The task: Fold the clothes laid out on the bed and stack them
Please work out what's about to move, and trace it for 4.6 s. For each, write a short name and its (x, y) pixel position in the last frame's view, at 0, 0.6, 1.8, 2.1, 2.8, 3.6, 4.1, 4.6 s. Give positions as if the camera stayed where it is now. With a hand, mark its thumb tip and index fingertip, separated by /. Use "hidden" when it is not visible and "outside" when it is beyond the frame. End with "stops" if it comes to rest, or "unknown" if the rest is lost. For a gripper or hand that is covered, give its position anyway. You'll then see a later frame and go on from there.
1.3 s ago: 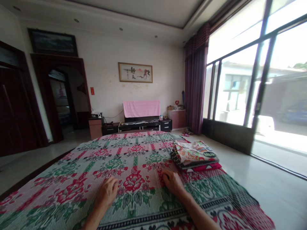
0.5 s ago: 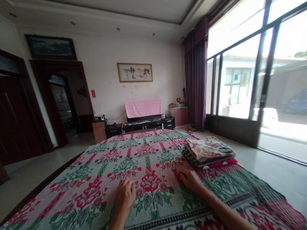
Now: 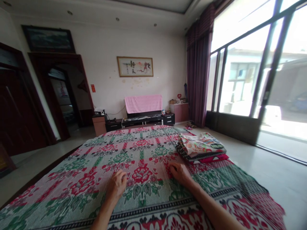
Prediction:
white garment with colorful print: (202, 142) (202, 142) (202, 142) (202, 142) (202, 142) (149, 168) (150, 174) (150, 174)
pale pink garment: (197, 153) (197, 153) (197, 153) (197, 153) (197, 153) (197, 153) (197, 153) (190, 148)
left hand: (124, 176)/(126, 174) (124, 176)/(125, 175) (124, 176)/(125, 175) (123, 176)/(125, 175) (123, 176)/(126, 175) (124, 171)/(125, 169) (128, 172)/(128, 168) (137, 170)/(137, 171)
right hand: (171, 167)/(167, 169) (172, 167)/(168, 168) (175, 163)/(170, 162) (183, 150)/(178, 146) (186, 148)/(187, 143) (153, 161)/(151, 163) (189, 147)/(191, 141) (194, 148)/(195, 146)

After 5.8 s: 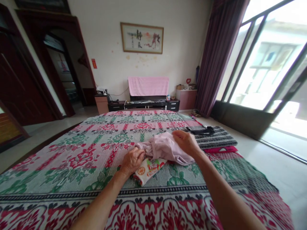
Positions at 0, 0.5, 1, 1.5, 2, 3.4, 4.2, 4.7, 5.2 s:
pale pink garment: (167, 148) (140, 153) stops
black and white striped sweater: (211, 137) (208, 138) (202, 134) (160, 150) (160, 154) (150, 149) (155, 157) hidden hidden
left hand: (143, 153)/(144, 155) (142, 153)/(144, 154) (137, 145)/(139, 145) (113, 141)/(114, 140) (138, 145)/(135, 138) (121, 130)/(120, 126) (136, 139)/(141, 137) unknown
right hand: (176, 137)/(172, 137) (199, 141)/(198, 139) (192, 131)/(191, 132) (155, 149)/(154, 151) (170, 148)/(168, 144) (173, 133)/(173, 134) (172, 135)/(170, 138) (176, 142)/(173, 143) (175, 143)/(172, 144)

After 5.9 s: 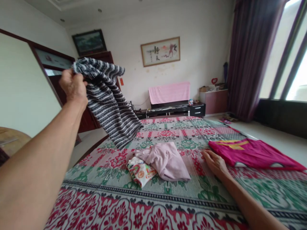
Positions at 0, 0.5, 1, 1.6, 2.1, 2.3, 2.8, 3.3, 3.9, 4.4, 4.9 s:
white garment with colorful print: (141, 171) (141, 171) (141, 171) (141, 171) (141, 171) (141, 171) (141, 171) (141, 171) (151, 163) (142, 144) (147, 146)
pale pink garment: (166, 160) (166, 160) (166, 160) (166, 160) (166, 160) (163, 159) (167, 161) (171, 158) (189, 162) stops
black and white striped sweater: hidden hidden (105, 152) (120, 140) (124, 148) stops
right hand: (203, 153)/(201, 154) (203, 153)/(201, 153) (201, 154)/(199, 155) (201, 154)/(200, 155) (177, 165)/(173, 154) (169, 174)/(167, 155) (176, 165)/(170, 161) (180, 147)/(181, 147) (178, 160)/(172, 158) (177, 167)/(172, 166) (180, 163)/(174, 160)

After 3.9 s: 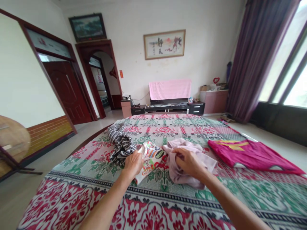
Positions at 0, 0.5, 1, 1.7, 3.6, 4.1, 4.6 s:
white garment with colorful print: (149, 159) (142, 140) (146, 142) (151, 165) (97, 141) (101, 134) (105, 126)
left hand: (143, 158)/(140, 160) (132, 136)/(133, 135) (130, 127)/(131, 126) (139, 184)/(143, 186) (101, 154)/(103, 155) unknown
right hand: (177, 158)/(171, 155) (175, 164)/(170, 163) (178, 160)/(173, 157) stops

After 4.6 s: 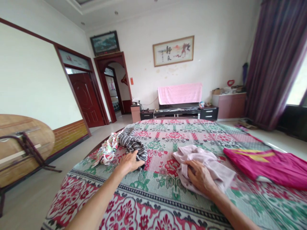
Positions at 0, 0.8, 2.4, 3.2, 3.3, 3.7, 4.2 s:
pale pink garment: (202, 167) (202, 167) (169, 167) (168, 165) (166, 167) (163, 169) (159, 159)
black and white striped sweater: (133, 144) hidden (112, 151) stops
right hand: (190, 168)/(184, 165) (189, 168)/(184, 166) (190, 183)/(185, 170) (213, 152)/(214, 149) (206, 157)/(208, 149) (192, 193)/(181, 170) (198, 162)/(191, 157)

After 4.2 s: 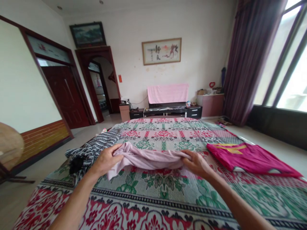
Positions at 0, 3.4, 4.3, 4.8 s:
pale pink garment: (148, 159) hidden (93, 144) (95, 147)
right hand: (185, 158)/(178, 154) (199, 153)/(197, 152) (198, 153)/(195, 152) (199, 154)/(194, 153)

